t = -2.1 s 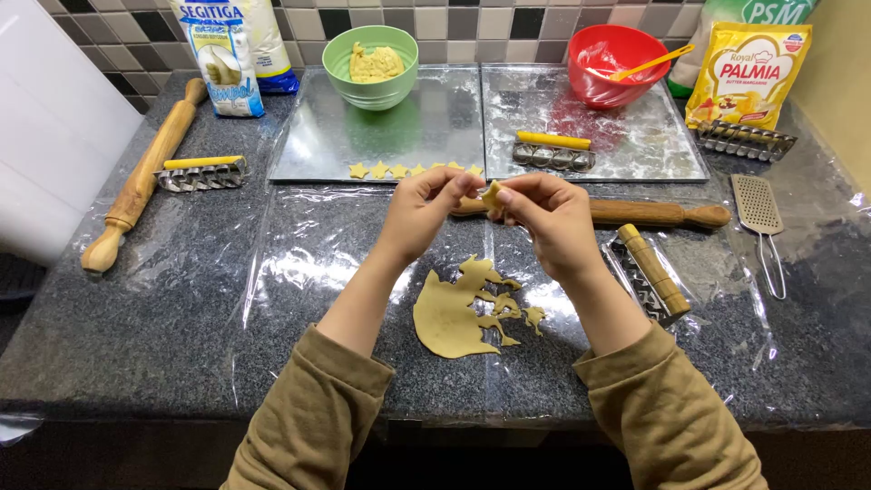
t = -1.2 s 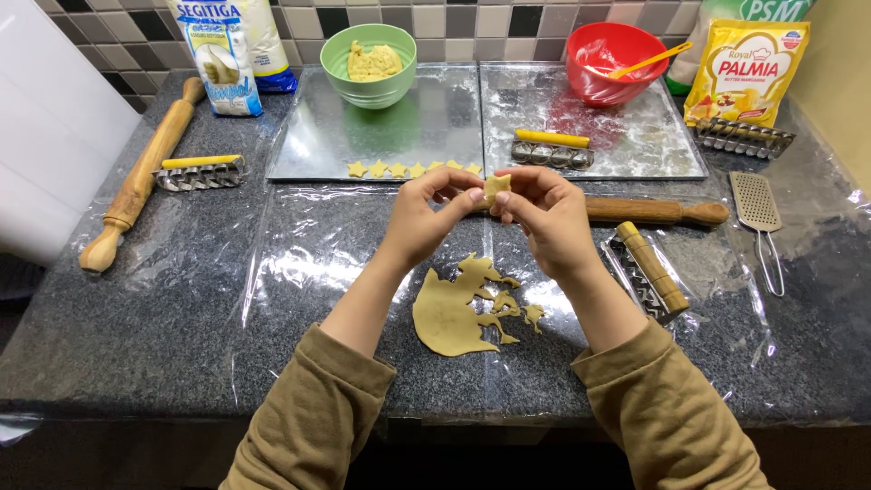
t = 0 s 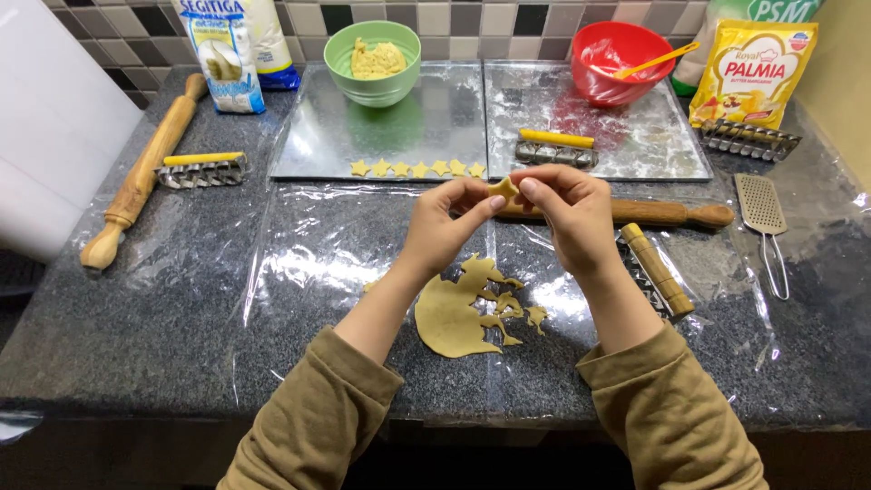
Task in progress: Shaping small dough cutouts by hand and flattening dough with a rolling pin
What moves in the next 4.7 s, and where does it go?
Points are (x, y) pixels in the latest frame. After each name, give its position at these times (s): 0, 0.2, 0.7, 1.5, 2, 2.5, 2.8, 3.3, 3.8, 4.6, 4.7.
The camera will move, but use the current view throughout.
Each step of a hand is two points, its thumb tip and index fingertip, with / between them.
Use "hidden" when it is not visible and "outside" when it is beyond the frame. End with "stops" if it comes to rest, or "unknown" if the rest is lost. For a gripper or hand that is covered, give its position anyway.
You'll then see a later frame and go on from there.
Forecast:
left hand: (504, 203)/(501, 196) (510, 208)/(505, 202) (506, 208)/(504, 198) (500, 212)/(499, 207) (498, 211)/(498, 204) (495, 191)/(495, 184) (493, 191)/(491, 185) (493, 191)/(492, 188) (494, 188)/(495, 183) (496, 196)/(486, 167) (494, 198)/(481, 162)
right hand: (521, 183)/(517, 173) (504, 194)/(507, 185) (500, 194)/(503, 184) (511, 188)/(511, 189) (514, 187)/(513, 186) (509, 196)/(507, 179) (508, 192)/(509, 181) (499, 197)/(500, 194) (507, 200)/(500, 192) (491, 209)/(491, 199) (494, 205)/(494, 196)

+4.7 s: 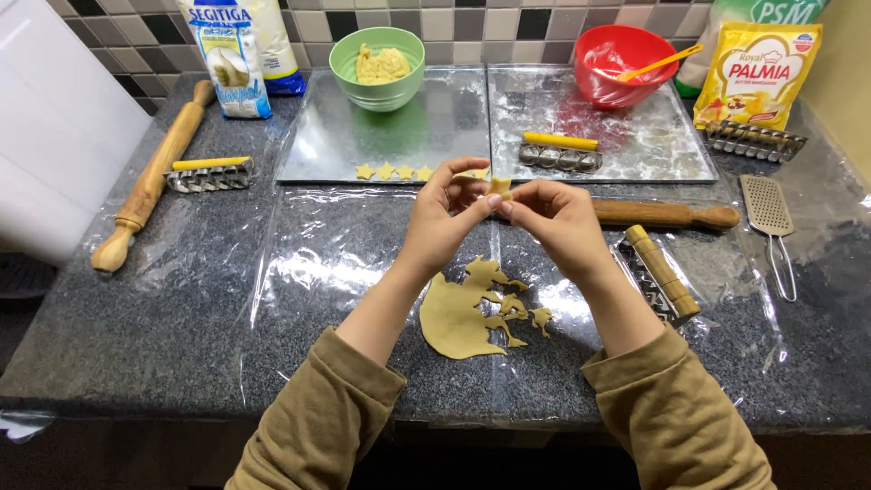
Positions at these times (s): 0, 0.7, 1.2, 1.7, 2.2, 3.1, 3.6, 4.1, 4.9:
star-shaped dough cutout: (499, 188) (509, 209) (502, 214) (504, 216) (504, 212) (504, 220) (500, 214) (504, 216) (508, 209)
left hand: (498, 200)/(485, 165) (509, 210)/(504, 200) (504, 206)/(505, 203) (506, 204)/(509, 204) (504, 196)/(510, 191) (505, 200)/(507, 199) (502, 195)/(508, 195) (510, 205)/(509, 198) (502, 207)/(502, 201)
right hand: (498, 207)/(498, 198) (512, 209)/(515, 202) stops

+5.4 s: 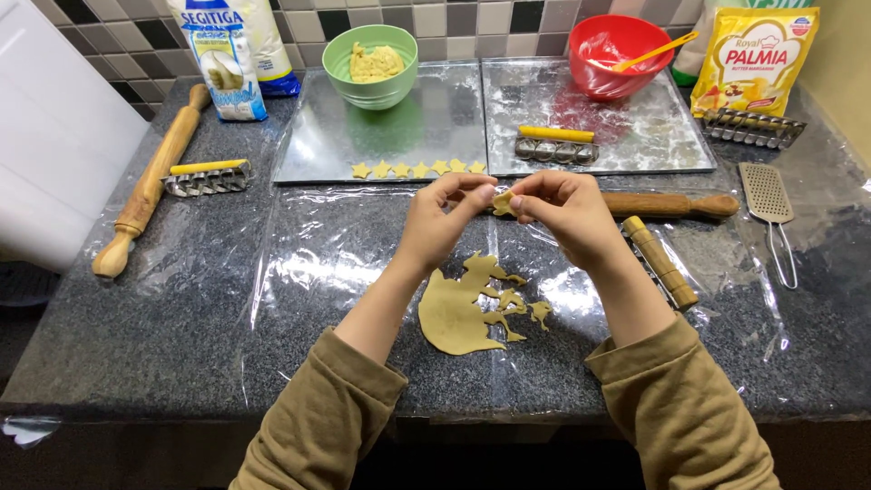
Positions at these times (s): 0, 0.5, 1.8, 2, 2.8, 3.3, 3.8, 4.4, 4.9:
star-shaped dough cutout: (502, 203) (505, 184) (502, 204) (500, 203) (489, 185) (487, 201) stops
right hand: (508, 202)/(507, 191) (510, 187)/(512, 180) (504, 193)/(503, 183) (503, 194)/(503, 184) (497, 196)/(498, 192) (499, 211)/(501, 206) (506, 213)/(505, 210) (500, 208)/(498, 199) (499, 200)/(497, 191)

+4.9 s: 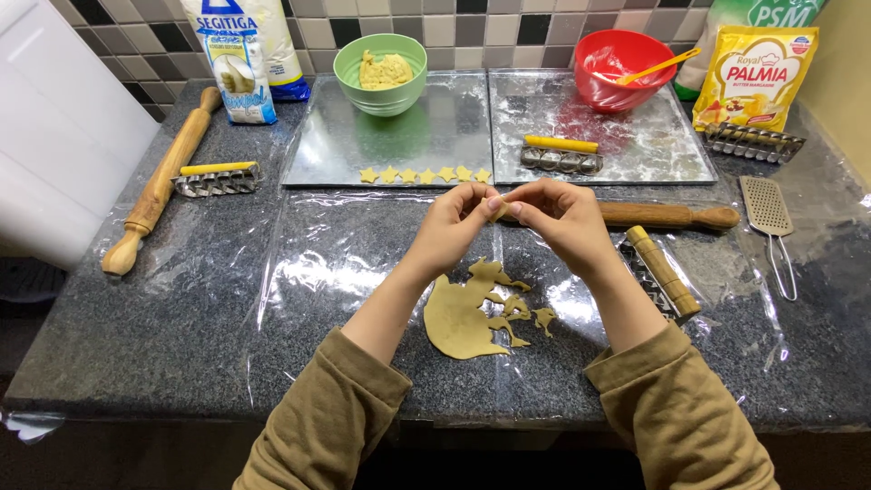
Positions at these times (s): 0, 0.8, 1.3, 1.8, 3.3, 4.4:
right hand: (505, 208)/(504, 199) (508, 212)/(508, 203) (504, 209)/(505, 198) (506, 211)/(506, 204) (509, 196)/(514, 187) (486, 216)/(490, 212)

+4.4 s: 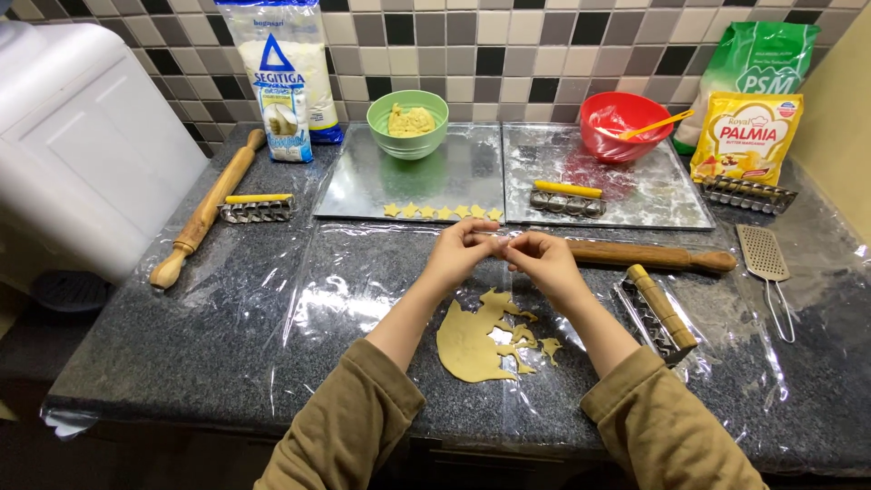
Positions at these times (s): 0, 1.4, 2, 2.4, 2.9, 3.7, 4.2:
star-shaped dough cutout: (501, 245) (506, 245) (502, 248) (502, 247) (502, 245) (413, 219) (368, 205)
left hand: (506, 242)/(502, 229) (502, 245)/(502, 239) (500, 254)/(501, 246) (502, 251)/(502, 243) (496, 239)/(497, 237) (356, 202)/(356, 197) (367, 210)/(367, 203)
right hand: (497, 250)/(500, 246) (504, 250)/(511, 233) (502, 248)/(506, 242) (507, 243)/(508, 242) (511, 239)/(504, 234) (493, 261)/(491, 258) (493, 266)/(486, 264)

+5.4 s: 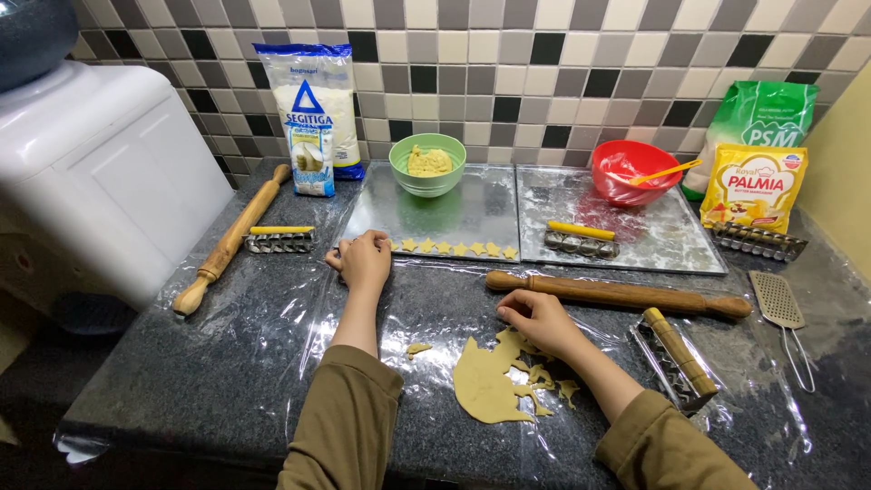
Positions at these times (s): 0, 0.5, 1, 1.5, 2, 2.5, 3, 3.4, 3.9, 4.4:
flattened dough sheet: (491, 380) (491, 380) (491, 380) (491, 379) (521, 318) (509, 321) (467, 288) (484, 321) (473, 342) (472, 341)
left hand: (385, 244)/(384, 240) (390, 241)/(384, 244) (397, 247)/(378, 226) (400, 238)/(377, 216) (532, 315)/(524, 313) (518, 312)/(511, 304) (477, 261)/(471, 266) (500, 298)/(503, 299) (491, 316)/(488, 310) (487, 288)/(490, 281)
right hand: (504, 310)/(499, 307) (503, 309)/(499, 305) (503, 360)/(498, 340) (506, 349)/(505, 339) (536, 280)/(533, 285) (517, 292)/(517, 286) (560, 254)/(534, 276) (526, 285)/(517, 301) (534, 393)/(533, 364) (561, 402)/(546, 372)

